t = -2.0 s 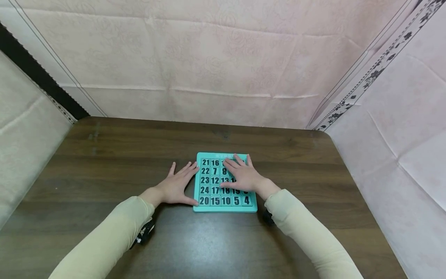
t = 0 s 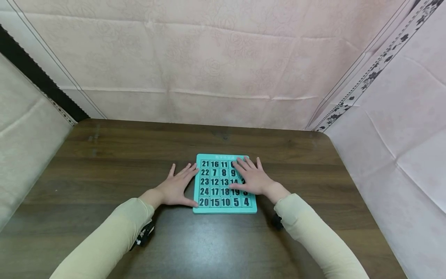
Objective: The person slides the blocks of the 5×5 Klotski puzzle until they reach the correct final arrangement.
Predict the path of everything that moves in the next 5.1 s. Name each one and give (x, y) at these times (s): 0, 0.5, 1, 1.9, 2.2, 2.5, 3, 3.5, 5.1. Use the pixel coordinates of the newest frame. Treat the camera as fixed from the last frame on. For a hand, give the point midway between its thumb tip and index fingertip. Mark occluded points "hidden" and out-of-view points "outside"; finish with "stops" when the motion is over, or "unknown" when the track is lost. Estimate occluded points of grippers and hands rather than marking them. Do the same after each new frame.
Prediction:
teal number tile 1: hidden (243, 173) hidden hidden hidden (242, 164) stops
teal number tile 2: hidden (244, 182) (244, 182) (244, 182) (244, 182) (244, 182) (244, 182) (243, 175) (243, 173)
teal number tile 3: (246, 192) (246, 192) (246, 192) (246, 192) (246, 192) (246, 192) (246, 192) (246, 192) (245, 183)

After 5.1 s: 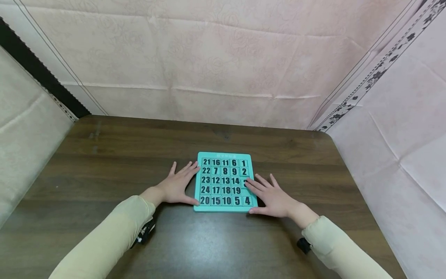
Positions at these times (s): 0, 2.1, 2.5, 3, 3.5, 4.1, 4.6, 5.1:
teal number tile 5: (237, 201) (237, 201) (239, 200) (246, 201) (247, 200) hidden hidden hidden
teal number tile 10: (226, 201) (226, 201) (226, 201) (226, 201) (226, 201) (227, 201) (232, 200) (237, 200)
right hand: (245, 197) (242, 211) (239, 217) (246, 216) (246, 215) (230, 217) (235, 217) (240, 217)

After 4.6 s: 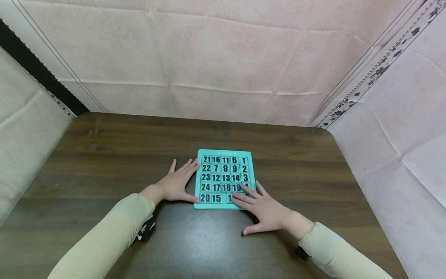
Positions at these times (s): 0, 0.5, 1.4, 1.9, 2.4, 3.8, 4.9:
teal number tile 15: (216, 198) (216, 198) (221, 199) (224, 199) (226, 199) hidden hidden
teal number tile 20: (205, 198) (205, 198) (205, 198) (205, 198) (205, 198) (216, 198) (216, 199)

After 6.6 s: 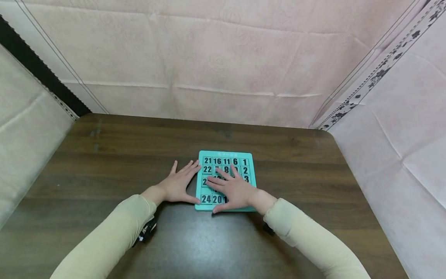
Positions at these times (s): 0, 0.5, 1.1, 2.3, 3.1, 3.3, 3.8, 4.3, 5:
teal number tile 22: (208, 170) (208, 170) (207, 170) (207, 179) stops
teal number tile 21: (208, 161) (208, 161) (208, 161) (208, 161) (208, 162) (208, 163) (207, 167) stops

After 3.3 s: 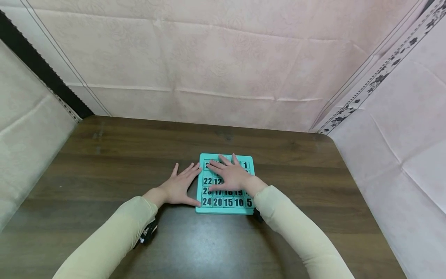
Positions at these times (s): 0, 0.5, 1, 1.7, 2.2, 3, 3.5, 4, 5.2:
teal number tile 16: (218, 164) (218, 164) (218, 163) hidden hidden (209, 163) stops

